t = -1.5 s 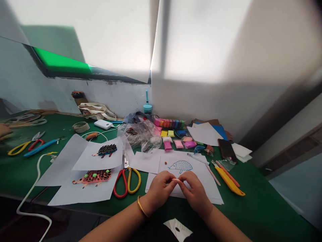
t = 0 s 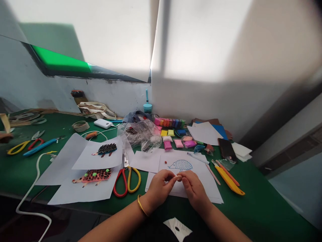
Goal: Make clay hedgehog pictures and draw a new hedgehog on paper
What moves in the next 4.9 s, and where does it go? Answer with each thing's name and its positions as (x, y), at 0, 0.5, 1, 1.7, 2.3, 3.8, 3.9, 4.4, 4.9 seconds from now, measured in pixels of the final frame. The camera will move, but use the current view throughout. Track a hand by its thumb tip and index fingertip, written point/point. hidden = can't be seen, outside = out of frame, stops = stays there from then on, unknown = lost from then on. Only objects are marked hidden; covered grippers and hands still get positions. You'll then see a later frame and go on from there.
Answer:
small piece of peach-pink clay: (179, 177) (178, 177) (178, 178) (179, 177) (177, 167) (175, 163) (175, 163) (173, 164) (173, 165)
left hand: (178, 178)/(176, 180) (178, 179)/(176, 180) (179, 179)/(176, 181) (178, 178)/(176, 182) (172, 172)/(174, 168) (173, 166)/(172, 169) stops
right hand: (182, 179)/(178, 180) (181, 179)/(179, 181) (180, 179)/(179, 181) (180, 180)/(179, 179) (181, 166)/(179, 167) (180, 162)/(176, 160) (179, 162)/(176, 161) (175, 165)/(172, 165) (175, 164)/(174, 164)

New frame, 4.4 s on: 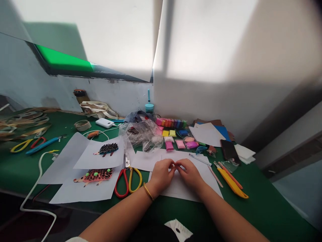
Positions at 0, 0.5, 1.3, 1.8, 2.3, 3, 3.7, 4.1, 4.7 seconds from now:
small piece of peach-pink clay: (175, 165) (174, 165) (175, 165) (177, 163) (178, 165) (175, 164) (178, 172) stops
left hand: (174, 168)/(175, 166) (175, 167)/(174, 168) (176, 167)/(174, 169) (174, 166)/(173, 169) (175, 168)/(174, 169) (174, 166)/(174, 167) (180, 172)/(176, 159) (178, 171)/(175, 160) (178, 170)/(175, 160)
right hand: (177, 166)/(174, 166) (177, 165)/(175, 165) (178, 162)/(176, 163) (182, 161)/(179, 160) (184, 168)/(180, 163) (177, 164)/(175, 164) (177, 174)/(176, 173) stops

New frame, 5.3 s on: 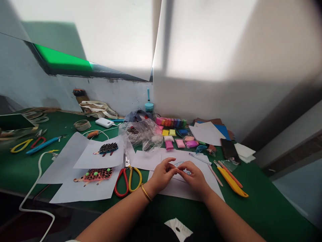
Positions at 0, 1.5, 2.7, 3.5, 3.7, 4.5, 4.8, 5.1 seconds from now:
left hand: (177, 170)/(176, 160) (177, 170)/(175, 172) (177, 168)/(177, 170) (173, 169)/(172, 171) stops
right hand: (178, 171)/(178, 171) (180, 169)/(179, 173) (181, 168)/(179, 170) (177, 165)/(177, 167) (177, 165)/(176, 167) (177, 164)/(177, 167) stops

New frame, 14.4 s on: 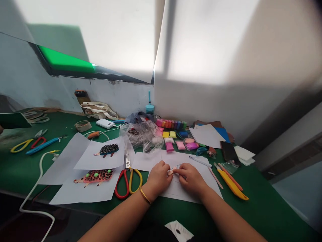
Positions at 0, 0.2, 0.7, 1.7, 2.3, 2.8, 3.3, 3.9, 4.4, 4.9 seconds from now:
right hand: (180, 176)/(172, 172) (180, 176)/(172, 173) (180, 175)/(173, 171) (180, 175)/(172, 170) (179, 175)/(172, 170) (180, 173)/(174, 167) (180, 174)/(173, 168) (180, 175)/(172, 171) (179, 177)/(171, 172) (182, 176)/(175, 161)

